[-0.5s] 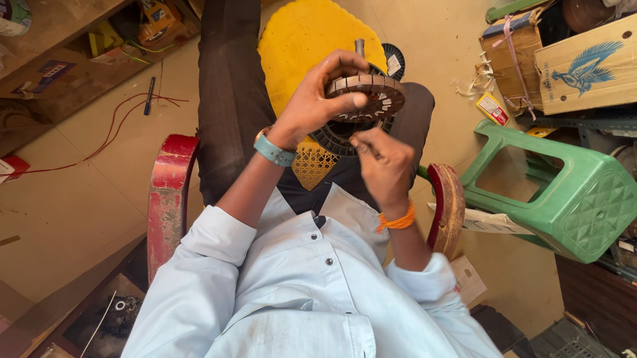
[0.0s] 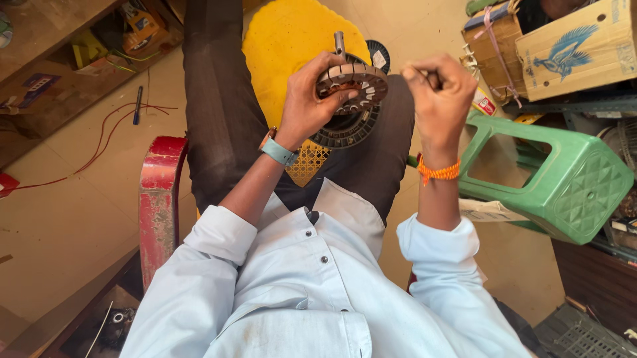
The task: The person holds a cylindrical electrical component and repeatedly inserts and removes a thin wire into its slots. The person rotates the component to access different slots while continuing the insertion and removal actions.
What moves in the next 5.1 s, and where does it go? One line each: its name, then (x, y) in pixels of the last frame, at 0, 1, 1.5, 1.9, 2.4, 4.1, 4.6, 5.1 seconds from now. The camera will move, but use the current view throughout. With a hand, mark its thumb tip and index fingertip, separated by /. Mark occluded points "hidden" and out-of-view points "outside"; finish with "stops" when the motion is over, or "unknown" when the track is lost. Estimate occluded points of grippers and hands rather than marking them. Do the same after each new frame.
round slotted motor stator with shaft: (352, 87) (351, 93) (351, 92) (337, 85) (322, 85) (330, 82) (330, 82) (326, 85)
thin copper winding wire: (400, 74) (372, 66) (337, 156) (411, 157) (358, 174) hidden hidden hidden
left hand: (357, 94)/(346, 69) (344, 97)/(340, 31) (352, 104)/(350, 62) (340, 89)/(335, 65) (315, 94)/(312, 62) unknown
right hand: (408, 71)/(413, 75) (380, 61)/(383, 59) (339, 160)/(342, 159) (419, 155)/(417, 159) (364, 171)/(365, 173) unknown

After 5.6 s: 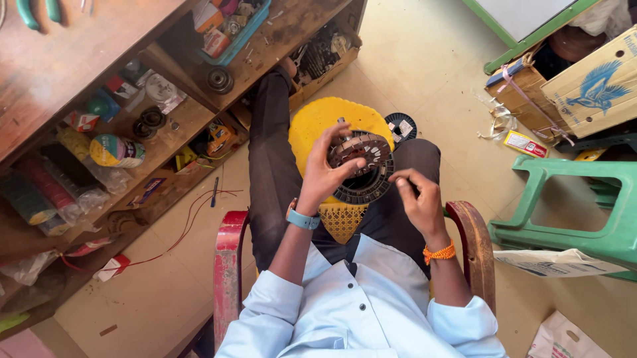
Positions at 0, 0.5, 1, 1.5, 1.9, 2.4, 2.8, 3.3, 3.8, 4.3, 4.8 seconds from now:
thin copper winding wire: (388, 177) (391, 158) (372, 122) (348, 120) (367, 167) (405, 186) (395, 119) (361, 118) (362, 119) (368, 186) (407, 193)
left hand: (364, 161)/(348, 128) (360, 159)/(352, 139) (364, 158)/(354, 141) (351, 147)/(343, 116) (351, 151)/(355, 136) (375, 162)/(362, 138) (372, 157)/(356, 144) (372, 155)/(346, 127) (356, 145)/(348, 113) (356, 148)/(355, 134) (372, 159)/(361, 140)
right hand: (399, 179)/(393, 180) (394, 160)/(396, 161) (375, 120)/(377, 117) (351, 118)/(358, 111) (369, 166)/(376, 165) (409, 184)/(411, 186) (399, 116)/(405, 116) (362, 114)/(365, 108) (364, 113)/(367, 111) (373, 188)/(372, 185) (416, 189)/(412, 195)

